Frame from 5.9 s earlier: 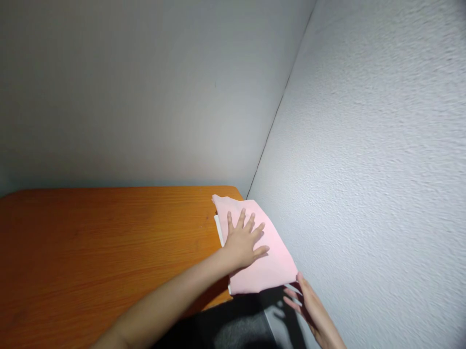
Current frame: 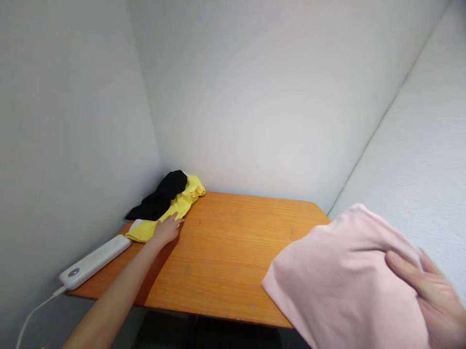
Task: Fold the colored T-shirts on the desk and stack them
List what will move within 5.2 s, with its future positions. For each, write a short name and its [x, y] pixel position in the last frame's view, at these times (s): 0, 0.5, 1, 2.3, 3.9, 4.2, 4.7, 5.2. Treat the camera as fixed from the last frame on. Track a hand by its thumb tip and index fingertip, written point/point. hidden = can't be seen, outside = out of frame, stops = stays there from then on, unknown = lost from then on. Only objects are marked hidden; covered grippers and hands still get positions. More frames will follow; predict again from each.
pink T-shirt: [349, 286] [260, 291] [276, 285] outside [284, 272] [260, 261] [261, 263] [257, 261]
yellow T-shirt: [171, 211] [170, 222] stops
left hand: [181, 227]/[186, 221] [226, 258]/[239, 261] [245, 308]/[247, 282] outside/[149, 333] [225, 190]/[227, 170] [223, 219]/[224, 209] [215, 222]/[212, 212] [209, 223]/[208, 212]
right hand: [381, 252]/[378, 234] [246, 279]/[247, 268] [297, 302]/[300, 289] outside [347, 199]/[358, 176] [299, 244]/[301, 233] [306, 240]/[310, 234] [323, 221]/[324, 223]

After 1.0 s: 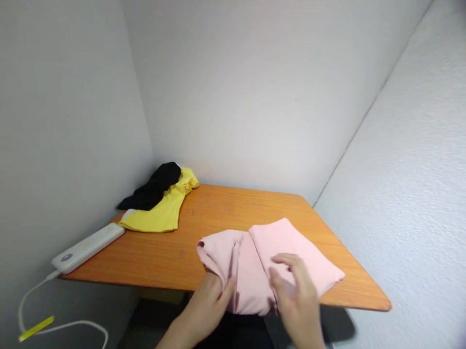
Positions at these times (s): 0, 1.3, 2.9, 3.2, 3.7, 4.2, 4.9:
pink T-shirt: [262, 264] outside [269, 251] [249, 247] [250, 250] [246, 248] [258, 256]
left hand: [234, 281]/[236, 262] [129, 310]/[148, 298] [217, 179]/[220, 160] [216, 209]/[216, 200] [207, 212]/[204, 204] [202, 213]/[201, 204] [228, 230]/[226, 218]
right hand: [278, 272]/[281, 263] outside [325, 188]/[334, 168] [284, 231]/[287, 222] [291, 228]/[294, 223] [307, 211]/[308, 214] [296, 226]/[302, 220]

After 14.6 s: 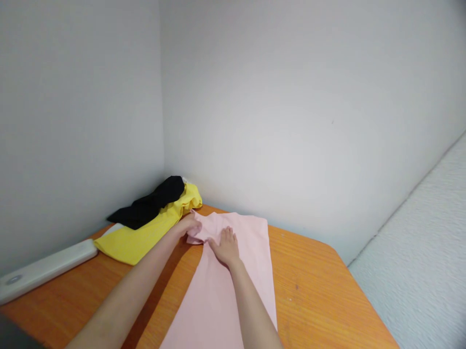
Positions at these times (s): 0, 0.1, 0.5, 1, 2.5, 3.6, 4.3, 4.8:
pink T-shirt: [224, 287] [225, 286] [229, 294] [230, 291] [231, 304] [231, 304] outside outside
right hand: [213, 236]/[225, 228] [230, 227]/[229, 224] unknown

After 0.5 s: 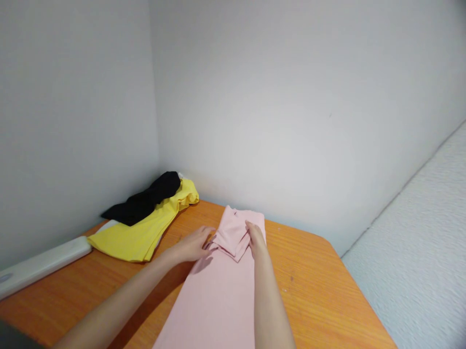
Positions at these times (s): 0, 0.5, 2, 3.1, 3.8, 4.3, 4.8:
pink T-shirt: [226, 286] [227, 283] [228, 296] [228, 296] outside outside [230, 273]
left hand: [212, 251]/[218, 234] [214, 244]/[216, 243] [205, 240]/[211, 241] outside outside outside unknown

